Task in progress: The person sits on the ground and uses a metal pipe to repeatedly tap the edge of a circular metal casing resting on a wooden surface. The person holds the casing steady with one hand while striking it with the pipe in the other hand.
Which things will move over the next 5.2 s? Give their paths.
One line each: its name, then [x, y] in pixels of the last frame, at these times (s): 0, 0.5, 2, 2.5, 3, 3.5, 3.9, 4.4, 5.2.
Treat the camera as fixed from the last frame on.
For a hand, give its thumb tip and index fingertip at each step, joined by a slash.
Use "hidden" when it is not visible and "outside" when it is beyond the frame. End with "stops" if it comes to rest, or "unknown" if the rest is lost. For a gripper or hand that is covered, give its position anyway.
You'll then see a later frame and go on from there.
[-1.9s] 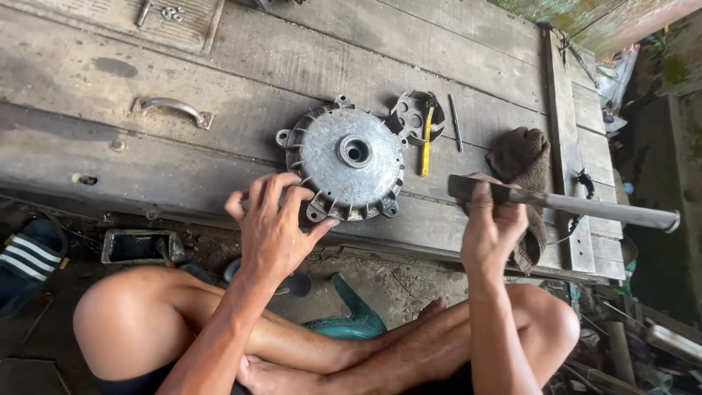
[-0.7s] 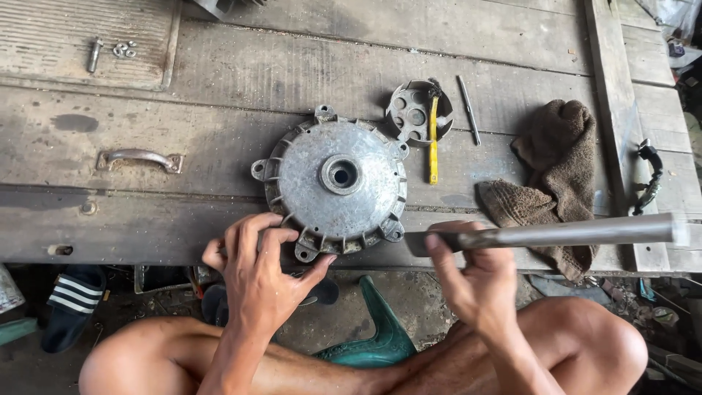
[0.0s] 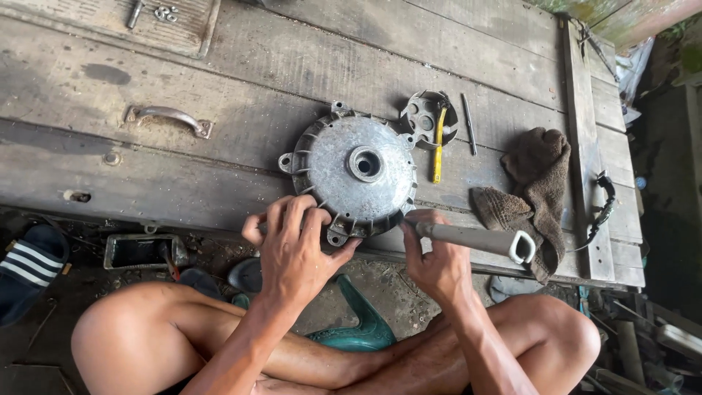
metal pipe with flat scraper blade: [461, 236] [467, 241] [556, 212] [482, 203] [445, 234] [458, 220] [466, 212] [516, 202] [475, 196]
left hand: [355, 237]/[326, 224] [352, 237]/[322, 226] [347, 253]/[315, 192] [353, 253]/[298, 170] [351, 253]/[295, 161] [353, 253]/[291, 160] [351, 255]/[294, 162] [352, 254]/[312, 166] [352, 255]/[309, 169]
right hand: [404, 227]/[406, 227] [404, 226]/[406, 229] [471, 208]/[468, 210] [417, 218]/[418, 226] [407, 226]/[410, 224] [410, 223]/[416, 222] [403, 228]/[406, 222] [434, 224]/[427, 222] [413, 224]/[413, 228]

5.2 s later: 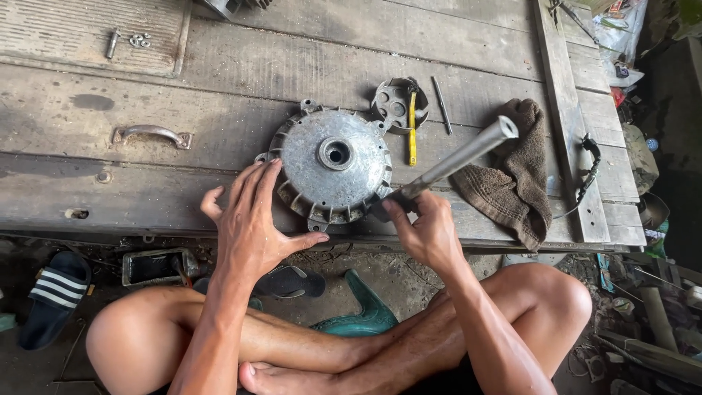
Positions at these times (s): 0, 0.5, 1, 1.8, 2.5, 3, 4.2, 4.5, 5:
metal pipe with flat scraper blade: [442, 170] [456, 173] [448, 194] [447, 196] [448, 191] [380, 286] [397, 284] [394, 286] [397, 280]
left hand: [330, 239]/[278, 163] [333, 238]/[283, 171] [362, 242]/[292, 187] [350, 243]/[275, 176] [351, 246]/[281, 173] [358, 242]/[285, 172] [354, 234]/[283, 172] [355, 235]/[283, 171] [356, 233]/[288, 174]
right hand: [386, 204]/[388, 209] [392, 202]/[387, 205] [391, 207]/[400, 203] [389, 207]/[395, 209] [386, 207]/[390, 206] [377, 236]/[376, 230] [378, 244]/[381, 229] [374, 244]/[376, 227] [379, 234]/[379, 224]

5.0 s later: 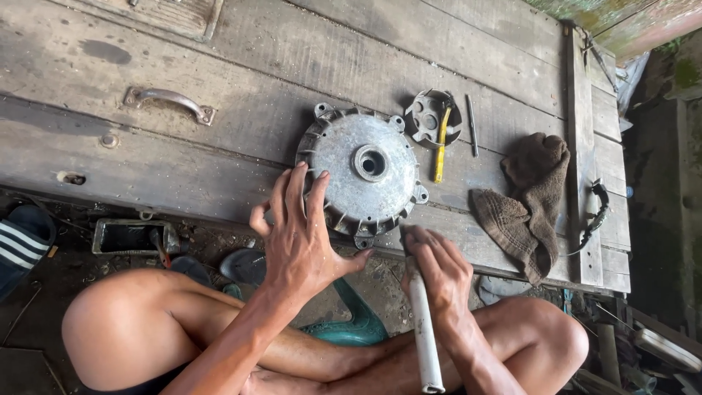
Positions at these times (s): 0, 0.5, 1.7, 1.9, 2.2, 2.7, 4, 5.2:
metal pipe with flat scraper blade: [419, 305] [426, 303] [444, 285] [467, 260] [458, 254] [473, 241] [484, 205] [461, 202]
round finned metal casing: [361, 172] [360, 171] [363, 171] [362, 172] [363, 172] [363, 174] [376, 175] [374, 173]
left hand: [379, 247]/[322, 176] [379, 249]/[322, 177] [370, 253]/[322, 177] [367, 253]/[322, 178] [369, 253]/[322, 178] [366, 254]/[322, 178] [381, 252]/[327, 179] [379, 248]/[329, 180]
right hand: [407, 255]/[405, 243] [412, 252]/[406, 243] [415, 237]/[403, 227] [415, 231]/[412, 233] [409, 233]/[410, 230] [408, 234]/[413, 230] [418, 221]/[420, 227] [412, 217]/[417, 234]

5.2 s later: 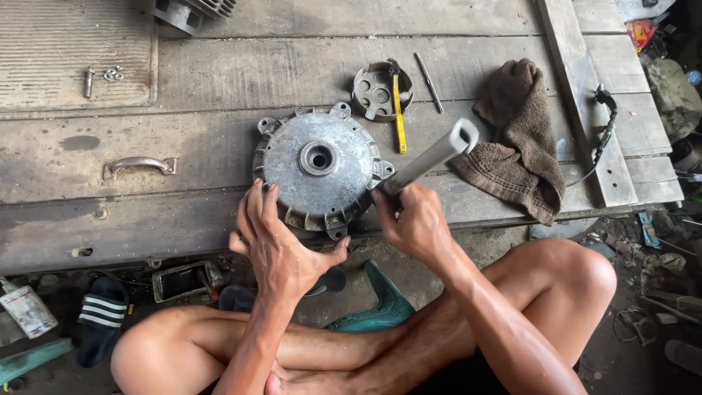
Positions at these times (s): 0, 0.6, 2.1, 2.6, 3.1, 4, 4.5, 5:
metal pipe with flat scraper blade: [419, 166] [388, 190] [508, 152] [450, 153] [447, 155] [440, 196] [395, 172] [436, 170]
right hand: [375, 196]/[386, 210] [370, 209]/[383, 221] [424, 183]/[423, 185] [387, 188]/[381, 199] [384, 190]/[385, 201] [384, 205]/[390, 200] [373, 198]/[381, 195] [388, 193]/[400, 197]

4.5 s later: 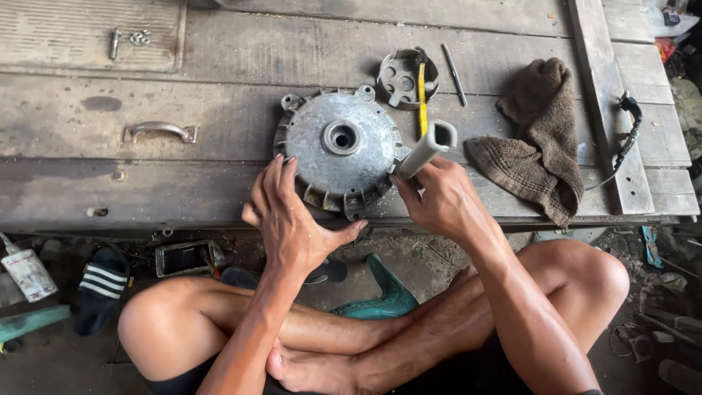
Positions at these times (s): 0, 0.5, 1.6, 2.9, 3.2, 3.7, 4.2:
metal pipe with flat scraper blade: [419, 157] [462, 156] [453, 174] [441, 189] [481, 171] [459, 182] [477, 178]
right hand: [394, 181]/[402, 180] [410, 177]/[422, 182] [396, 184]/[403, 182] [390, 193]/[397, 193] [404, 189]/[410, 195] [397, 193]/[403, 189] [407, 191]/[415, 194]

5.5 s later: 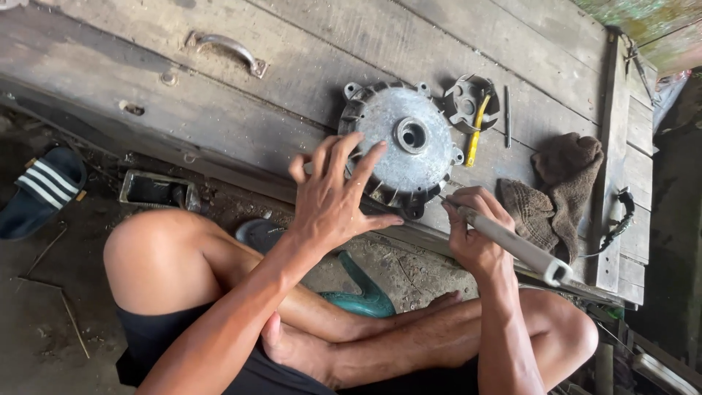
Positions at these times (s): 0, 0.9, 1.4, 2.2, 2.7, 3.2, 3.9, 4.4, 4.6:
metal pipe with flat scraper blade: [501, 235] [504, 225] [514, 206] [525, 196] [519, 192] [513, 183] [500, 177] [584, 202] [546, 193]
left hand: [403, 224]/[384, 146] [378, 206]/[387, 161] [381, 208]/[388, 162] [386, 206]/[391, 161] [386, 206]/[391, 160] [391, 205]/[392, 160] stops
right hand: [444, 199]/[447, 201] [441, 195]/[445, 196] [450, 194]/[451, 197] [455, 199]/[460, 194] [452, 195]/[456, 192] [449, 195]/[454, 193] [442, 195]/[449, 195] [517, 190]/[513, 190] [475, 192]/[475, 194]

